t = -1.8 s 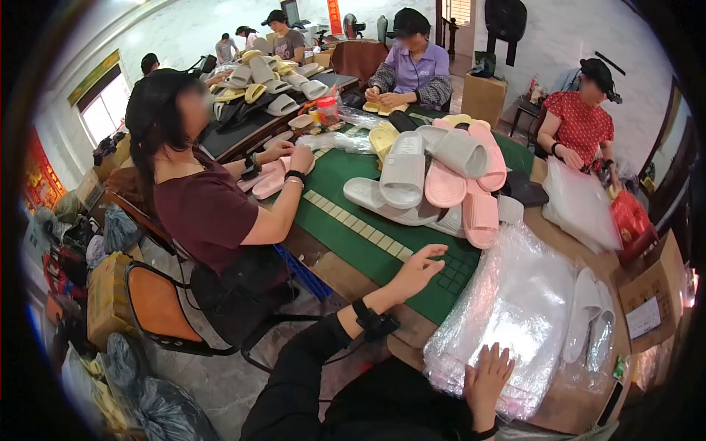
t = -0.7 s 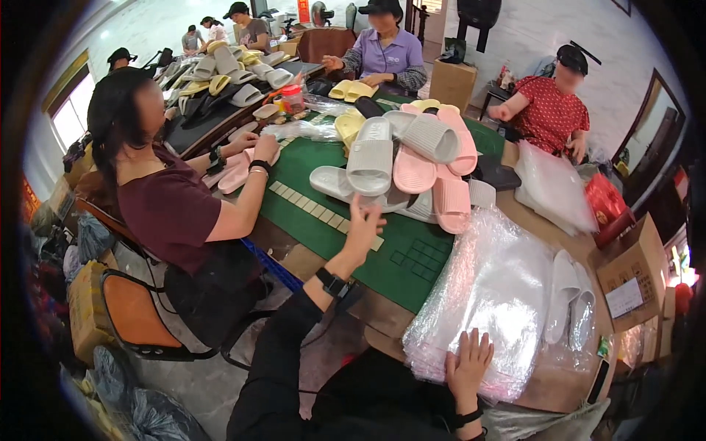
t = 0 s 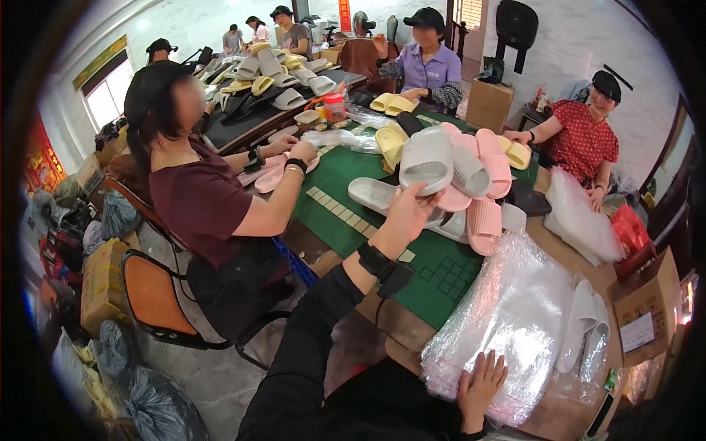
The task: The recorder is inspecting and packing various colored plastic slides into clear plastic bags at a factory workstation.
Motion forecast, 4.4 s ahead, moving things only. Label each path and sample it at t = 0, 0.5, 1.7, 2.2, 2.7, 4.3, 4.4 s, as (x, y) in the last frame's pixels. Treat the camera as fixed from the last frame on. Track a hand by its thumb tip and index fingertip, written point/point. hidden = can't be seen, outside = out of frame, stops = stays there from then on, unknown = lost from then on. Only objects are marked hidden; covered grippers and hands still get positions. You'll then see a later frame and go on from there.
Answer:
grey plastic slide: (427, 161) (554, 206) (517, 300) (517, 300) (517, 300) (522, 374) (521, 378)
grey plastic slide: (469, 171) (553, 293) (538, 361) (533, 365) (516, 348) (474, 414) (472, 419)
clear plastic bag: (502, 325) (502, 325) (502, 325) (502, 325) (502, 325) (526, 312) (526, 313)
left hand: (423, 182)/(427, 180) (536, 246)/(531, 214) (472, 332)/(477, 319) (456, 381)/(474, 372) (457, 380)/(474, 372) (453, 382)/(468, 369) (454, 381)/(469, 368)

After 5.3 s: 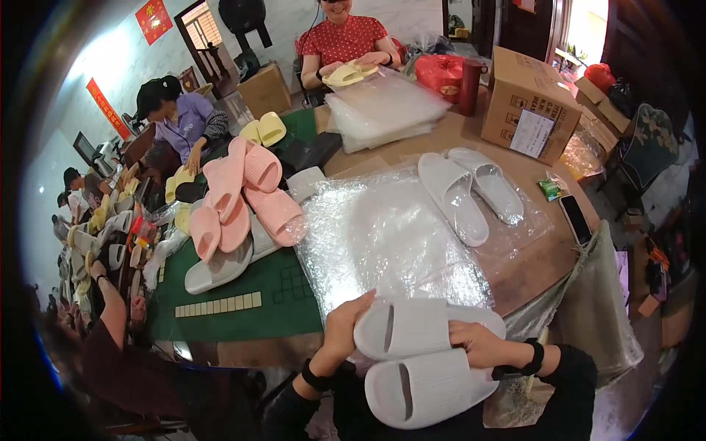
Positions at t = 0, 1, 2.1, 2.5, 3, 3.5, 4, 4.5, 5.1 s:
grey plastic slide: (425, 327) (452, 278) (428, 239) (437, 231) (408, 222) (393, 257) (397, 263) (400, 245) (400, 249)
grey plastic slide: (432, 387) (399, 312) (374, 308) (399, 285) (377, 270) (347, 288) (348, 288) (357, 283) (348, 261)
clear plastic bag: (388, 251) (397, 263) (378, 276) (405, 273) (394, 275) (367, 278) (369, 281) (376, 274) (372, 260)
left hand: (372, 309)/(374, 292) (407, 347)/(421, 328) (398, 367)/(361, 344) (391, 310)/(394, 298) (382, 303)/(407, 299) (345, 306)/(372, 293) (334, 313)/(375, 301) (354, 313)/(380, 305) (371, 320)/(388, 315)
right hand: (443, 359)/(439, 350) (437, 322)/(443, 303) (428, 288)/(436, 264) (444, 301)/(444, 290) (429, 250)/(433, 235) (382, 322)/(377, 296) (401, 328)/(408, 293) (417, 318)/(415, 300) (382, 347)/(381, 328)

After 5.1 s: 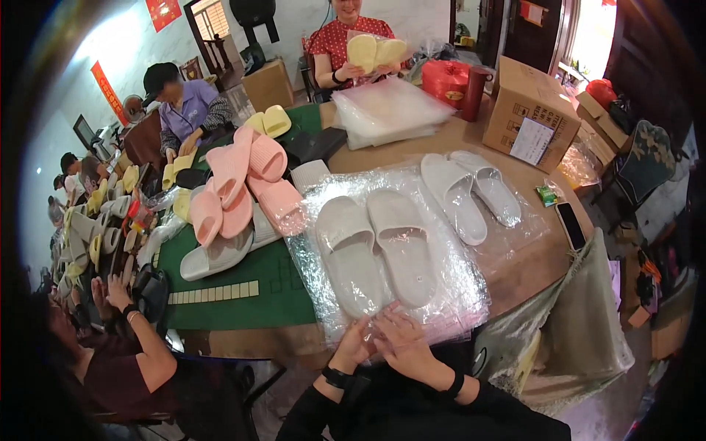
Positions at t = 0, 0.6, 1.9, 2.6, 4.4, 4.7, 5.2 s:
grey plastic slide: (400, 245) (417, 253) (494, 160) (471, 164) stops
grey plastic slide: (349, 254) (358, 271) (445, 181) (449, 198) stops
clear plastic bag: (373, 254) (384, 262) (476, 182) (471, 191) stops
left hand: (366, 316)/(384, 311) (398, 332)/(406, 327) (396, 343)/(393, 328) (416, 396)/(438, 367) (221, 232)/(220, 221) (212, 232)/(216, 239) (220, 226)/(223, 219)
right hand: (378, 341)/(379, 322) (416, 325)/(406, 313) (470, 212)/(478, 181) (401, 321)/(398, 300) (397, 312)/(399, 290) stops

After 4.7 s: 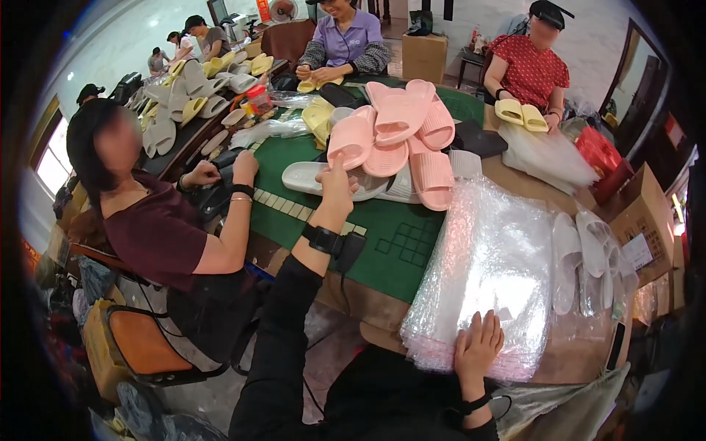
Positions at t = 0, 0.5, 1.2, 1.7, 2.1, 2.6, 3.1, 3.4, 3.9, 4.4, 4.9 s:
pink plastic slide: (351, 138) (361, 139) (569, 141) (505, 252) (499, 244) (499, 258) stops
pink plastic slide: (403, 110) (413, 118) (565, 264) (509, 323) (509, 323) (509, 323) (507, 326) (502, 328) (501, 327) (506, 308) (504, 312)
left hand: (344, 157)/(339, 165) (363, 157)/(365, 152) (543, 203)/(554, 181) (482, 261)/(483, 248) (465, 282)/(466, 260) (448, 328)/(450, 302) unknown
right hand: (466, 333)/(480, 315) (464, 333)/(478, 314) (463, 330)/(478, 312) (458, 334)/(470, 321) (455, 335)/(463, 324) (457, 346)/(464, 332) (499, 314)/(521, 289) (501, 309)/(527, 285) (495, 323)/(510, 288) (490, 292)/(503, 263) (491, 288)/(492, 277)

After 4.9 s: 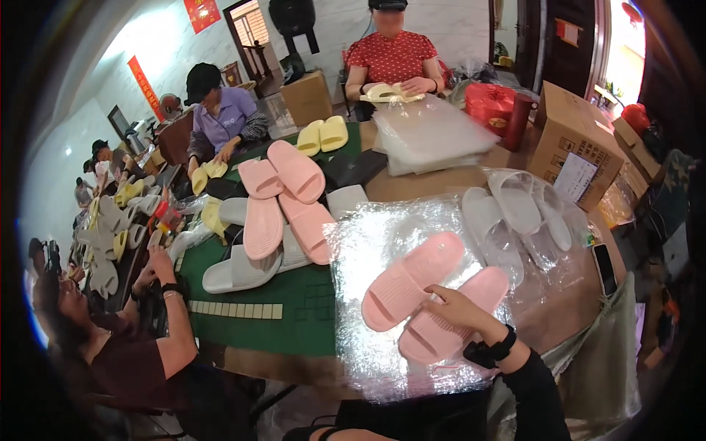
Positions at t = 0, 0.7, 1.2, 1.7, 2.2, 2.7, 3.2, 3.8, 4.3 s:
pink plastic slide: (413, 280) (450, 245) (443, 271) (451, 266) (419, 349) (419, 384) (412, 388) (423, 386) (428, 355)
pink plastic slide: (455, 315) (447, 300) (441, 312) (437, 305) (447, 384) (453, 404) (440, 435) (436, 437) (430, 411)
clear plastic bag: (408, 298) (408, 298) (408, 298) (408, 298) (407, 285) (409, 286) (406, 287) (411, 291) (412, 284)
left hand: outside (406, 365)/(410, 344) (402, 363)/(411, 347) (405, 361)/(412, 343) (407, 359)/(411, 338) (408, 348)/(402, 318) (395, 340)/(380, 300) (382, 330)/(384, 317) (374, 324)/(376, 311)
right hand: (423, 304)/(424, 290) (486, 268)/(462, 261) (467, 294)/(464, 289) (451, 309)/(444, 290) (475, 399)/(451, 369) (491, 423)/(456, 398) (466, 439)/(430, 416) (463, 439)/(434, 416) (457, 415)/(462, 398)

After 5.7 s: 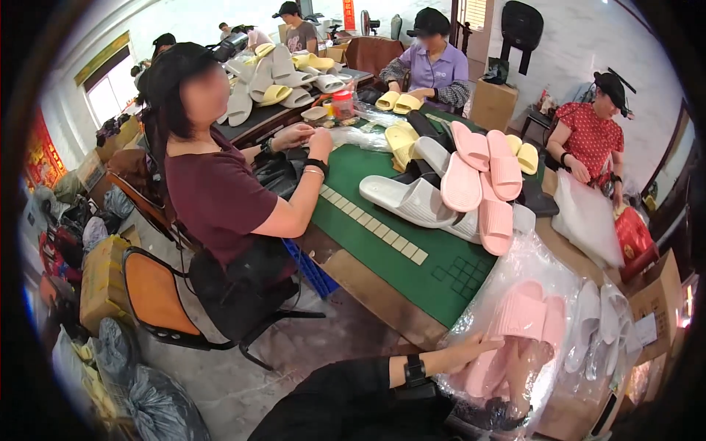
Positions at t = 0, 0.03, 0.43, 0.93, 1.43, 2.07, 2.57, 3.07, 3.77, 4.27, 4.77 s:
pink plastic slide: (552, 329) (551, 328) (549, 317) (542, 319) (537, 324) (542, 313) (546, 325) (557, 340) (641, 301) (615, 289) (606, 283)
pink plastic slide: (509, 334) (508, 334) (509, 322) (510, 319) (502, 314) (500, 305) (505, 310) (508, 331) (606, 288) (586, 283) (578, 280)
clear plastic bag: (516, 331) (516, 330) (518, 327) (516, 328) (512, 326) (514, 324) (523, 323) (533, 343) (624, 312) (609, 292) (598, 292)
left hand: (500, 340)/(501, 323) (499, 341)/(501, 329) (494, 349)/(496, 352) (493, 342)/(494, 354) (480, 337)/(487, 347) (476, 365)/(491, 349) (489, 363)/(494, 362) (492, 405)/(480, 424) outside outside outside
right hand: (514, 345)/(529, 333) (515, 344)/(530, 332) (518, 326)/(534, 313) (489, 342)/(509, 325) (484, 372)/(504, 348) (505, 368)/(518, 349) (469, 398)/(468, 385) (507, 376)/(500, 369) (611, 326)/(613, 313) (605, 302)/(601, 295) (582, 327)/(568, 324)

